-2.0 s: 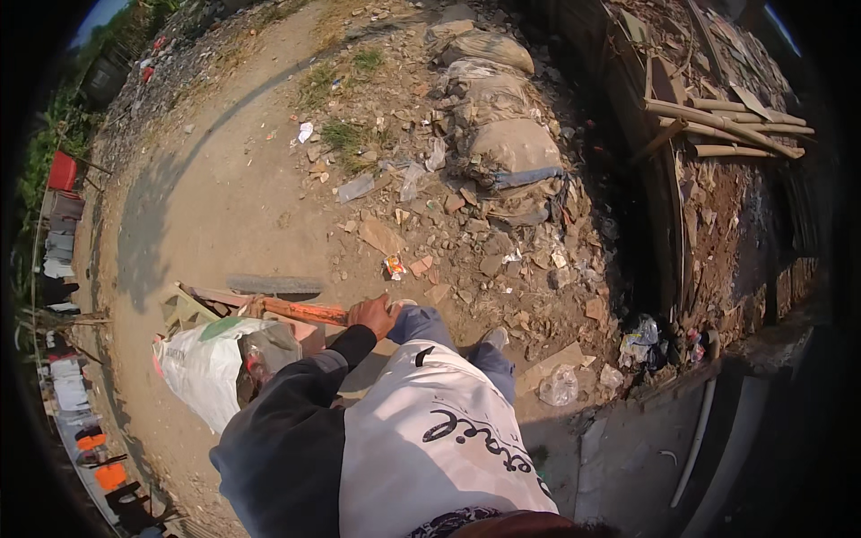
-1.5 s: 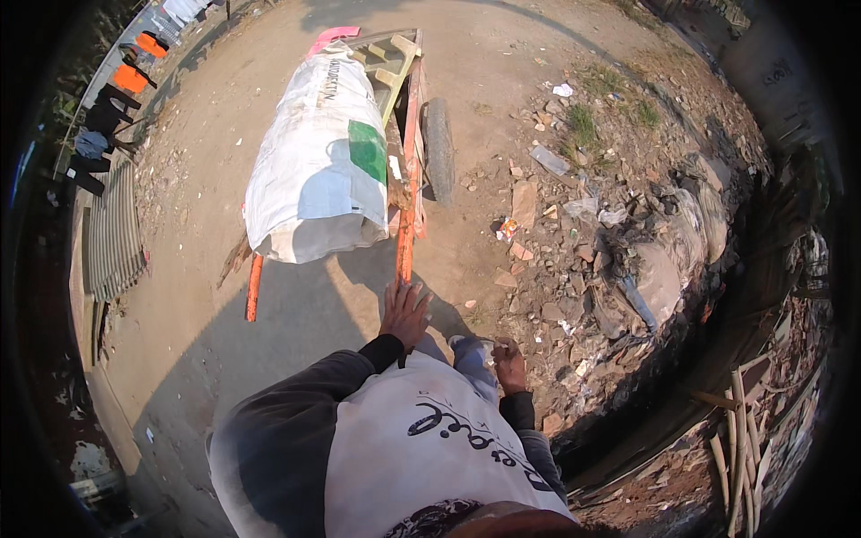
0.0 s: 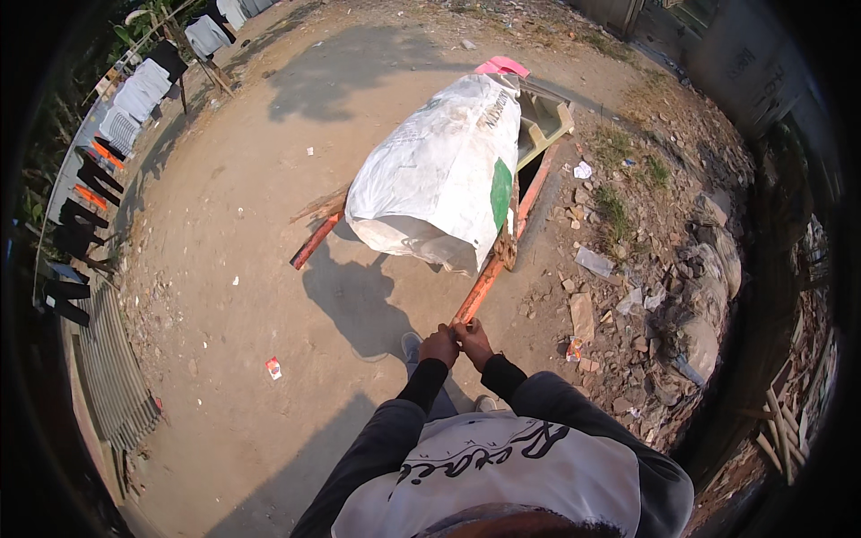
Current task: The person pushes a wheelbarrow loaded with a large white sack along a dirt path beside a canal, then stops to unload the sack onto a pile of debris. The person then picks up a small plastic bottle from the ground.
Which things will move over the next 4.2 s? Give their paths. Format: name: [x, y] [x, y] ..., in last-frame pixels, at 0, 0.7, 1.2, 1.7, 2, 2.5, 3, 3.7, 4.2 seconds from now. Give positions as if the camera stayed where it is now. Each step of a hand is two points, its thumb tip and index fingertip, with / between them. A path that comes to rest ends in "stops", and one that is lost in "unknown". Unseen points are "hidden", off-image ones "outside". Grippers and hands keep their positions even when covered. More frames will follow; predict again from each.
orange wheelbarrow with large white sack: [451, 175] [515, 85] [557, 60] [555, 43] [549, 43] [540, 55] [553, 54] [589, 36] [613, 23]
left hand: [453, 341]/[442, 334] [424, 124]/[418, 112] [440, 68]/[435, 67] [460, 29]/[458, 27] [453, 39]/[452, 37] [431, 69]/[428, 67] [444, 69]/[440, 67] [514, 49]/[510, 47] [561, 35]/[555, 34]
right hand: [458, 323]/[465, 322] [515, 175]/[527, 180] [535, 113]/[545, 121] [516, 78]/[524, 85] [514, 80]/[521, 89] [500, 127]/[509, 135] [520, 116]/[530, 123] [590, 85]/[598, 91] [631, 69]/[637, 74]

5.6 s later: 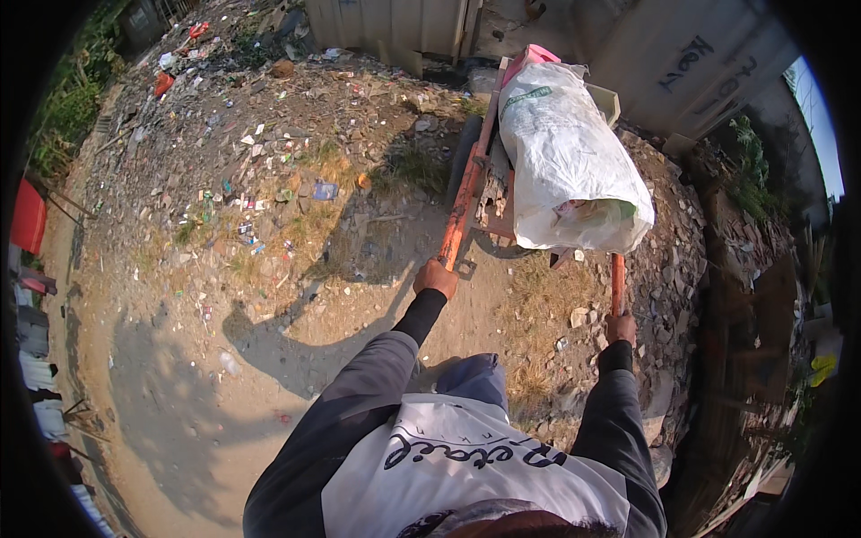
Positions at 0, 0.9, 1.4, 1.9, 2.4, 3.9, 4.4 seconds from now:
orange wheelbarrow with large white sack: [549, 161] [559, 63] [559, 31] [550, 18] [556, 2] outside outside
left hand: [456, 276]/[439, 268] [481, 123]/[469, 121] [500, 68]/[489, 66] [514, 43]/[504, 43] [523, 14]/[515, 13] outside outside
right hand: [609, 317]/[619, 314] [604, 164]/[611, 168] [599, 110]/[605, 114] [595, 76]/[601, 79] [592, 38]/[598, 42] outside outside

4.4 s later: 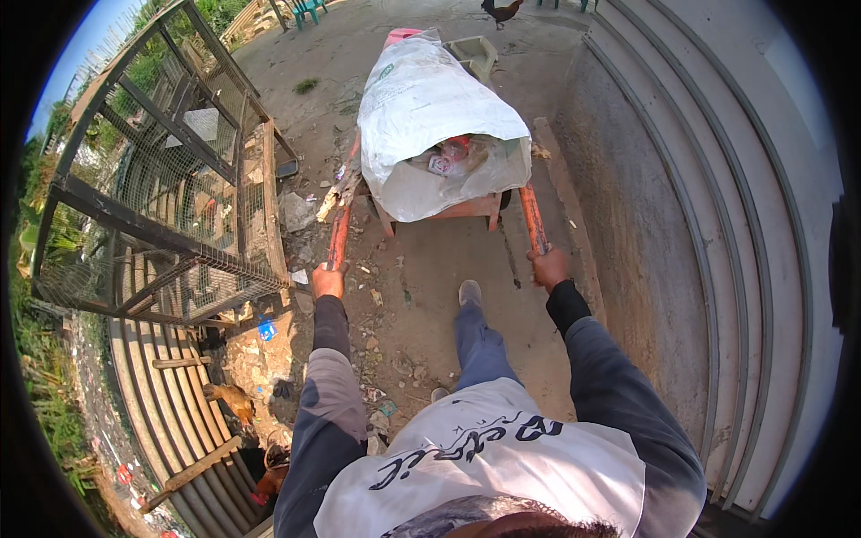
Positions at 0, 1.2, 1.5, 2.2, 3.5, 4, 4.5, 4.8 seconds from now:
orange wheelbarrow with large white sack: [435, 141] outside outside outside outside outside outside [532, 7]
left hand: [346, 260]/[336, 265] [356, 60]/[356, 64] [375, 56]/[374, 59] outside/[427, 0] outside/[464, 1] outside/[476, 1] outside/[493, 1] [500, 6]/[497, 8]
right hand: [532, 255]/[538, 254] [450, 22]/[456, 25] [463, 9]/[468, 12] [500, 10]/[504, 13] [513, 12]/[519, 17] [521, 13]/[527, 18] [535, 16]/[538, 20] [539, 26]/[541, 28]

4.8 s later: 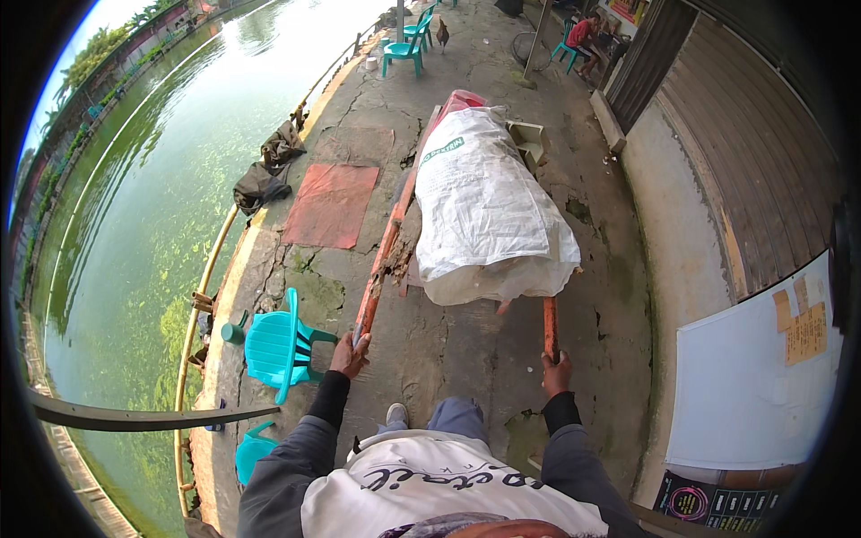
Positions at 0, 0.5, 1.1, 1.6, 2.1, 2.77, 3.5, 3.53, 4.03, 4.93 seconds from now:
orange wheelbarrow with large white sack: [478, 208] [486, 169] [487, 99] [480, 69] [486, 35] [493, 17] [497, 8] [499, 8] [494, 3] outside
left hand: [372, 340]/[364, 344] [394, 284]/[379, 277] [409, 179]/[398, 176] [409, 120]/[399, 118] [425, 77]/[416, 75] [444, 41]/[437, 40] [472, 29]/[465, 28] [473, 28]/[466, 27] [469, 17]/[463, 17] [461, 9]/[456, 10]
right hand: [547, 355]/[551, 356] [555, 304]/[560, 306] [549, 201]/[556, 205] [527, 152]/[536, 154] [528, 88]/[532, 92] [527, 56]/[537, 61] [534, 40]/[539, 43] [534, 40]/[539, 43] [528, 36]/[533, 38] [513, 10]/[520, 12]

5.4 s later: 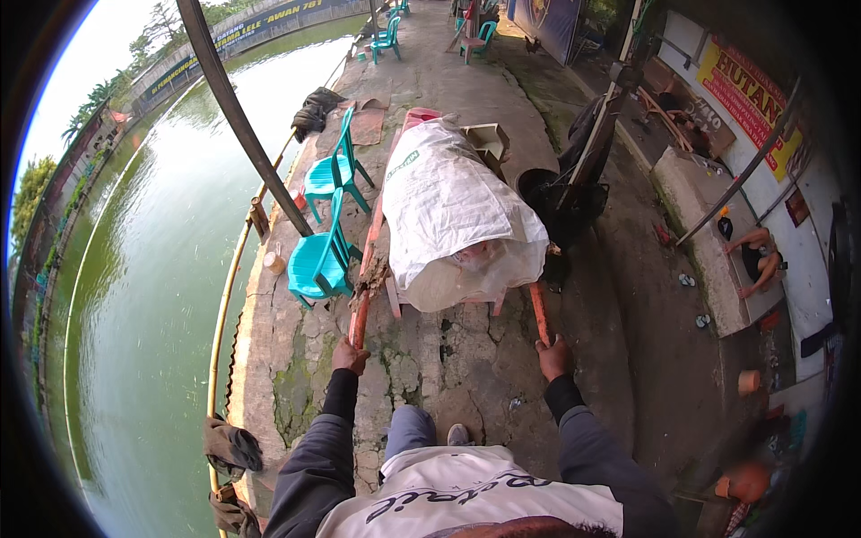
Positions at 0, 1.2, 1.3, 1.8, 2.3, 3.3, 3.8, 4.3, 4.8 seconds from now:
orange wheelbarrow with large white sack: [451, 215] [474, 111] [478, 101] [497, 100] [497, 85] [496, 64] [496, 52] [491, 46] [477, 36]
left hand: [365, 352]/[353, 347] [387, 161]/[382, 158] [394, 146]/[390, 144] [428, 135]/[424, 134] [444, 121]/[440, 121] [470, 90]/[465, 91] [478, 79]/[473, 79] [479, 70]/[474, 71] [464, 56]/[460, 57]
right hand: [539, 343]/[558, 337] [490, 188]/[494, 191] [495, 172]/[498, 175] [516, 156]/[519, 161] [528, 133]/[531, 135] [538, 98]/[540, 99] [535, 81]/[537, 82] [529, 69]/[531, 70] [512, 55]/[513, 56]

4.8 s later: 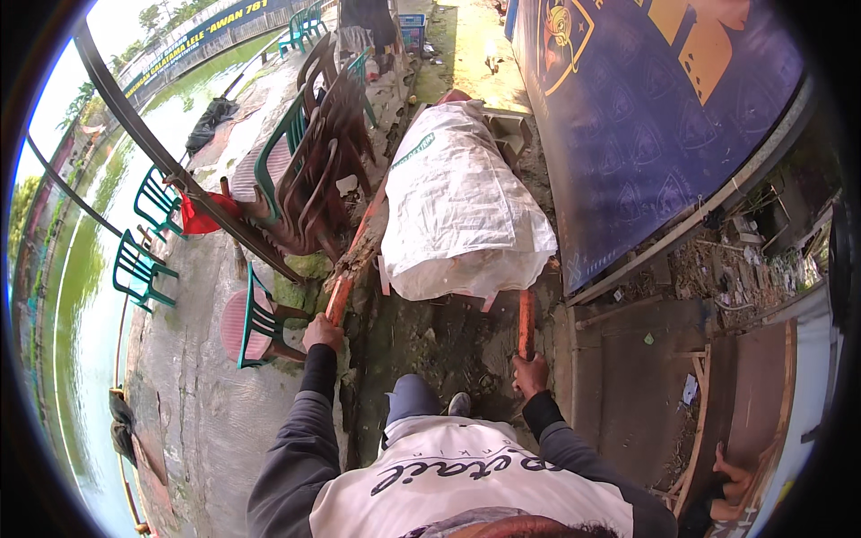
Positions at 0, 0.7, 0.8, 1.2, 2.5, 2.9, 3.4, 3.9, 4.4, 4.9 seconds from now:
orange wheelbarrow with large white sack: [455, 202] [476, 99] [468, 83] [466, 61] outside outside outside outside outside outside
left hand: [335, 328]/[326, 324] [384, 193]/[372, 191] [374, 168]/[363, 166] [385, 132]/[376, 132] [419, 20]/[412, 21] [431, 5]/[425, 6] outside outside outside outside
right hand: [517, 359]/[522, 362] [540, 205]/[545, 211] [529, 179]/[534, 185] [525, 142]/[530, 147] [502, 22]/[506, 25] [504, 9]/[506, 12] outside/[509, 1] outside outside outside

